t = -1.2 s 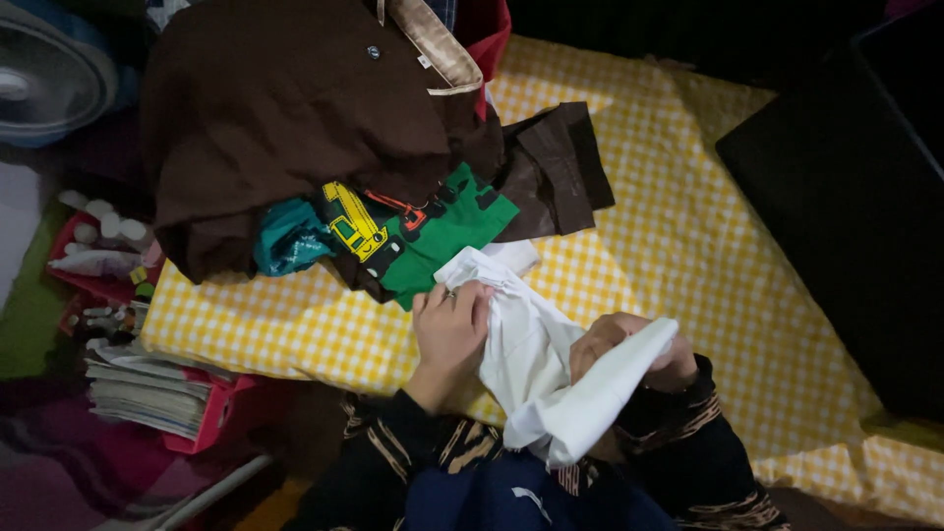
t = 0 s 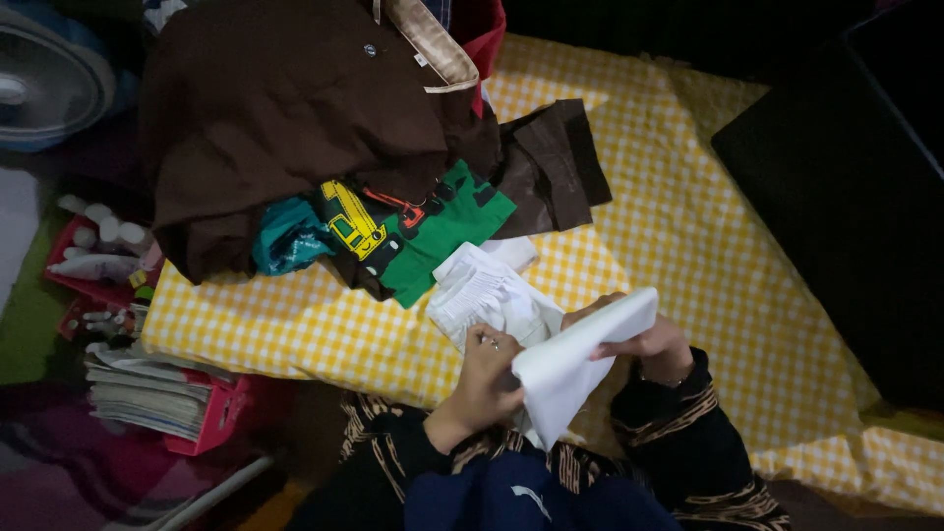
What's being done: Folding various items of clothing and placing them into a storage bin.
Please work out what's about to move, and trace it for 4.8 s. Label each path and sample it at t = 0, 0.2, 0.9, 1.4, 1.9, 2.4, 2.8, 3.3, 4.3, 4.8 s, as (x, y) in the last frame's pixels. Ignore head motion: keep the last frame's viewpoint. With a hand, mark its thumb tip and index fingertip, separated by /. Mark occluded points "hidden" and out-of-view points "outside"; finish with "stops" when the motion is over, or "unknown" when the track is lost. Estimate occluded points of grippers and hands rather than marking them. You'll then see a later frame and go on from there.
white garment: (543, 354) (536, 349) (507, 345) (510, 343) (515, 342) (501, 330) (506, 310) (517, 311) stops
left hand: (532, 389)/(532, 357) (538, 393)/(542, 356) (534, 407)/(535, 354) (444, 348)/(442, 326) (454, 327)/(445, 309) (443, 314)/(437, 306) (443, 301)/(440, 305) (427, 302)/(427, 298) (426, 314)/(426, 297) (411, 321)/(431, 288)
right hand: (605, 353)/(587, 330) (561, 338)/(554, 306) (512, 320)/(504, 296) (520, 323)/(518, 295) (531, 330)/(524, 303) (493, 290)/(511, 261) (513, 371)/(530, 323) (524, 400)/(489, 371) (529, 396)/(503, 370) (530, 398)/(494, 358)

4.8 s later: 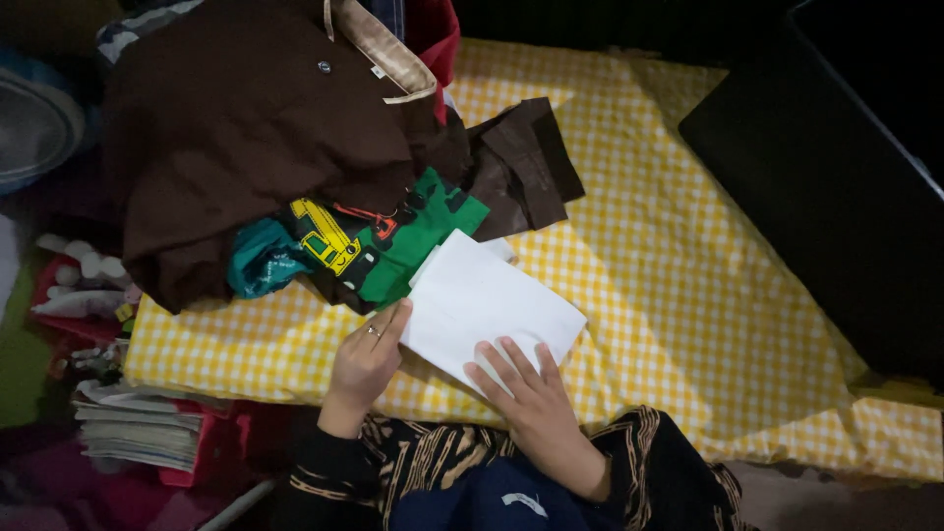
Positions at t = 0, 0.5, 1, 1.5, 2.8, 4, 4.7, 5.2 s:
white garment: (491, 313) (485, 314) (491, 309) (497, 310) (493, 308) (487, 308) (489, 325) (520, 360)
left hand: (389, 334)/(405, 299) (392, 336)/(402, 290) (403, 319)/(402, 300) (402, 327)/(413, 295) (398, 322)/(400, 300) (431, 323)/(419, 304) (440, 357)/(439, 323) (470, 392)/(449, 320)
right hand: (511, 400)/(470, 363) (511, 408)/(469, 365) (508, 406)/(482, 383) (501, 402)/(476, 376) (512, 402)/(472, 365) (468, 425)/(462, 367) (476, 414)/(465, 373) (569, 404)/(618, 346)

